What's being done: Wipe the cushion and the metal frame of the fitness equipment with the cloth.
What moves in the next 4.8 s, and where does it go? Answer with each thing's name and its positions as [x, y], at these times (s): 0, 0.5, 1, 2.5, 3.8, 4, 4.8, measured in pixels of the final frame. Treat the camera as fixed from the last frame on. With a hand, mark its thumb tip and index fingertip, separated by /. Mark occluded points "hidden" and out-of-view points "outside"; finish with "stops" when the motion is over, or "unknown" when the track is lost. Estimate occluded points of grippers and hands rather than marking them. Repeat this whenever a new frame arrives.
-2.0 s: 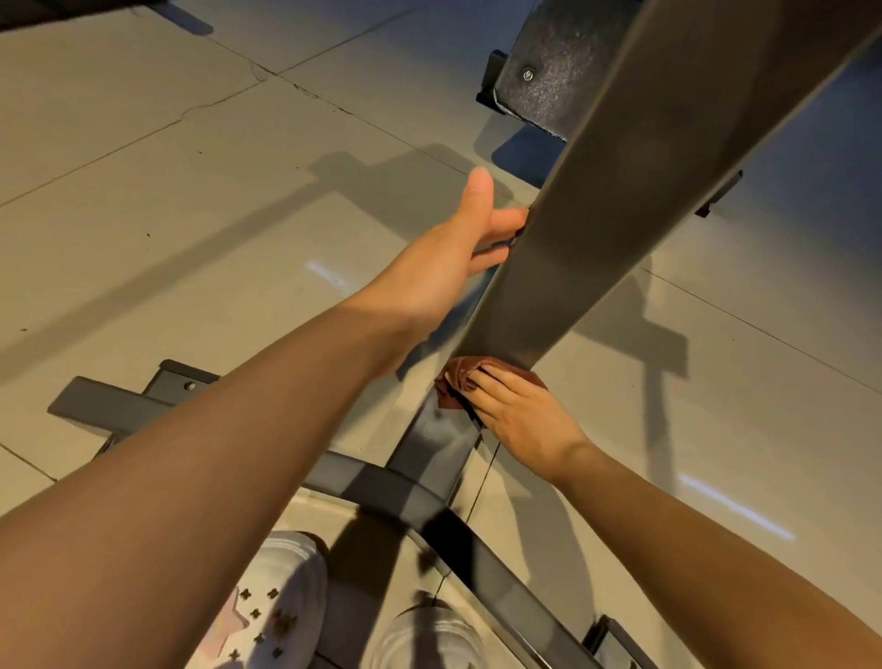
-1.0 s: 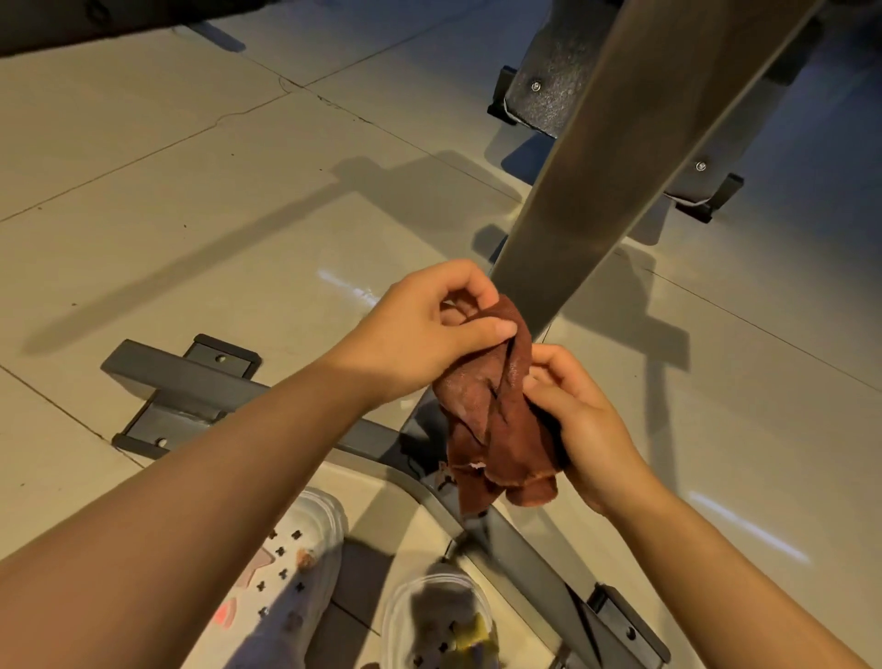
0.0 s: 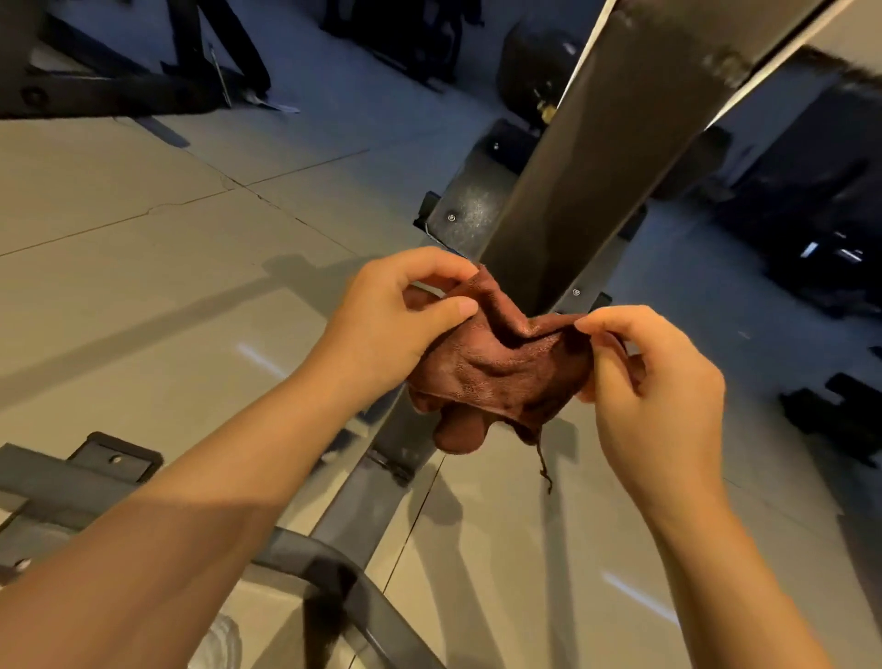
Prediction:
reddish-brown cloth: [496, 366] [380, 378] hidden hidden hidden hidden [549, 182]
left hand: [470, 306]/[492, 285] [505, 303]/[543, 297] unknown
right hand: [599, 341]/[569, 327] [527, 303]/[540, 223] unknown

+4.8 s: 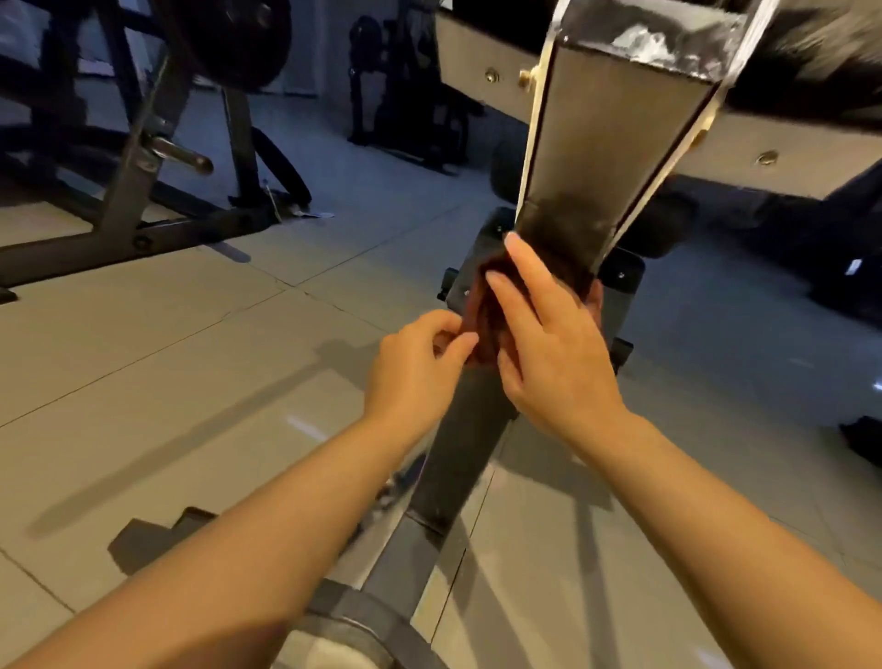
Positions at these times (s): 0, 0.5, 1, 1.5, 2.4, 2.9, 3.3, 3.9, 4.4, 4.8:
reddish-brown cloth: [499, 306] [484, 416] [505, 371] [451, 513] [441, 497] [451, 512] [492, 370] [485, 429] [510, 361] [513, 447]
left hand: [472, 330]/[475, 334] [411, 365]/[429, 364] [407, 398]/[426, 393] [392, 442]/[413, 444] [416, 419]/[442, 422] [414, 416]/[442, 423] [403, 411]/[427, 412] [418, 418]/[440, 418] [399, 386]/[422, 383] [421, 340]/[447, 353]
right hand: [504, 330]/[502, 275] [474, 463]/[457, 433] [480, 409]/[467, 365] [476, 535]/[451, 523] [420, 534]/[390, 506] [476, 543]/[440, 528] [456, 401]/[467, 354] [481, 455]/[450, 426] [506, 399]/[479, 350] [519, 437]/[493, 411]

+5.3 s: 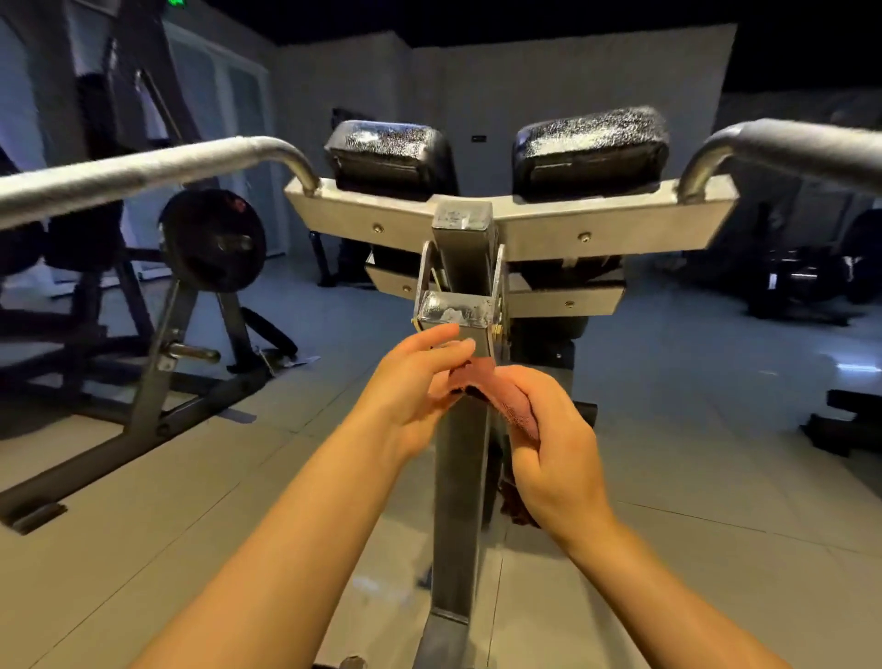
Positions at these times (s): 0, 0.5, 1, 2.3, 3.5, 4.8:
reddish-brown cloth: [504, 400] [438, 320] [452, 327] [449, 341] [466, 273] [564, 257]
left hand: [470, 348]/[464, 329] [449, 278]/[473, 252] [395, 299]/[409, 276] [371, 296]/[405, 283] [413, 283]/[404, 246] [414, 265]/[410, 230]
right hand: [514, 427]/[489, 365] [444, 360]/[449, 291] [399, 348]/[441, 295] [452, 326]/[452, 297] [476, 241]/[466, 212] [577, 218]/[595, 192]

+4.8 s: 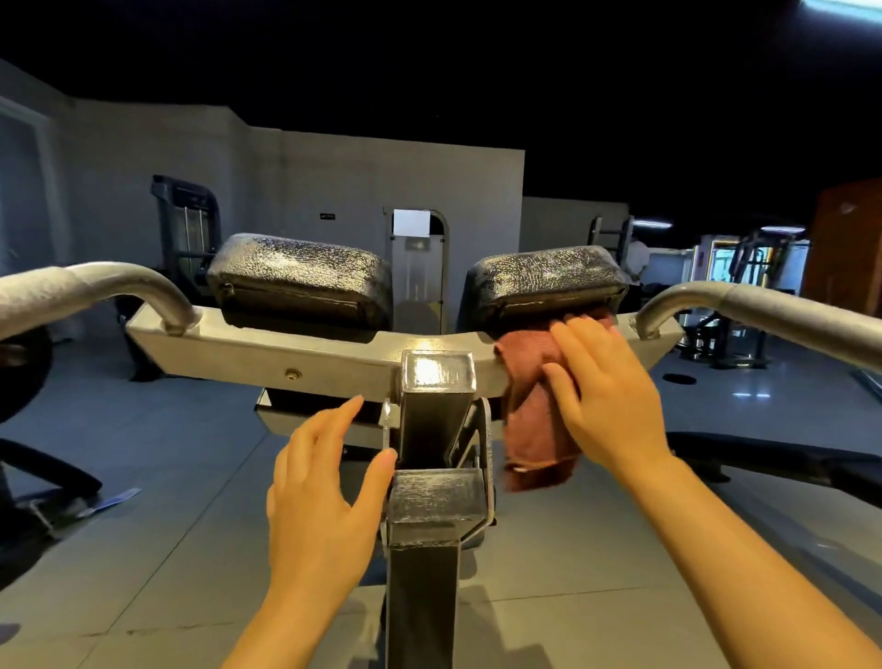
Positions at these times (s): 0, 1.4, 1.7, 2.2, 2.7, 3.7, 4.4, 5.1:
reddish-brown cloth: [540, 400] [598, 372] [507, 393] [574, 187] [475, 304] [466, 296] [452, 320] [455, 304]
left hand: [388, 455]/[363, 394] [393, 409]/[378, 360] [393, 408]/[377, 360] [393, 411]/[383, 361] [392, 411]/[380, 357] [399, 411]/[383, 358] [401, 406]/[384, 352] [423, 405]/[396, 350]
right hand: [555, 360]/[559, 327] [606, 353]/[598, 327] [523, 362]/[513, 332] [595, 173]/[581, 170] [414, 281]/[421, 269] [475, 261]/[481, 270] [455, 296]/[451, 286] [455, 273]/[440, 277]

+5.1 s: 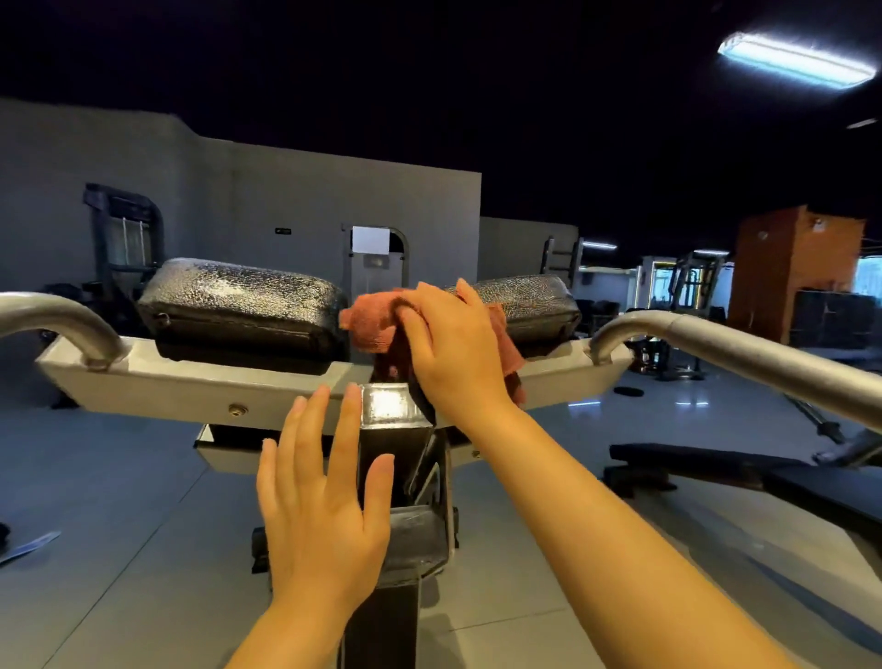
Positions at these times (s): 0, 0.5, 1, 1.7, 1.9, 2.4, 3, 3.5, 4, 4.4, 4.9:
reddish-brown cloth: [413, 334] [535, 316] [130, 545] [149, 469] [221, 403] [208, 397] [152, 409] [263, 407] [182, 321] [243, 332] [265, 333]
left hand: [381, 444]/[352, 384] [392, 441]/[359, 386] [160, 440]/[87, 375] [106, 371]/[116, 339] [186, 351]/[151, 319] [268, 377]/[258, 358] [210, 386]/[200, 345] [314, 392]/[317, 357] [99, 250]/[132, 250] [259, 262]/[259, 269] [303, 269]/[309, 282]
right hand: [413, 304]/[398, 307] [554, 296]/[533, 297] [163, 471]/[126, 419] [213, 369]/[197, 366] [275, 367]/[260, 357] [367, 383]/[375, 382] [368, 386]/[374, 379] [363, 388]/[374, 373] [370, 405]/[376, 379] stops

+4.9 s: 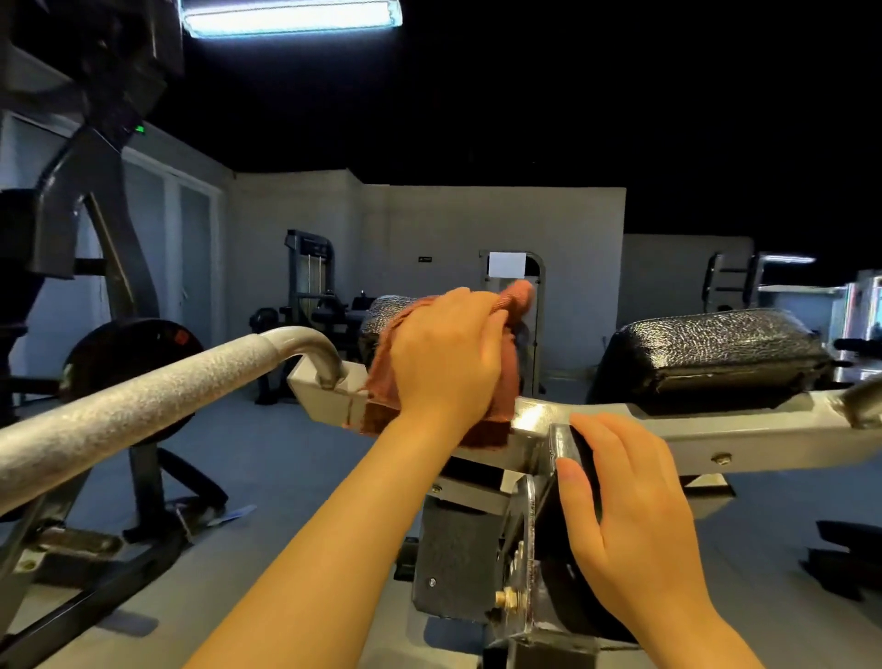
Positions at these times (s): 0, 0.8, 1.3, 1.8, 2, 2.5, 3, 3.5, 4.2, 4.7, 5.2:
reddish-brown cloth: [455, 366] [477, 372] [434, 359] [401, 343] [401, 337] [413, 322] [440, 336] [451, 351] [389, 357] [384, 351] [481, 643]
left hand: [494, 306]/[494, 317] [538, 319]/[528, 327] [471, 304]/[472, 311] [423, 280]/[428, 268] [409, 268]/[408, 259] [470, 296]/[475, 282] [482, 347]/[492, 319] [497, 357]/[519, 332] [380, 346]/[404, 295] [398, 353]/[428, 306] [458, 555]/[475, 456]
right hand: [561, 455]/[562, 420] [563, 456]/[565, 418] [560, 450]/[560, 401] [566, 453]/[560, 408] [566, 456]/[560, 413] [568, 455]/[561, 408] [574, 456]/[561, 410] [576, 456]/[563, 409] [575, 467]/[568, 410] [568, 471]/[562, 415] [550, 545]/[534, 477]

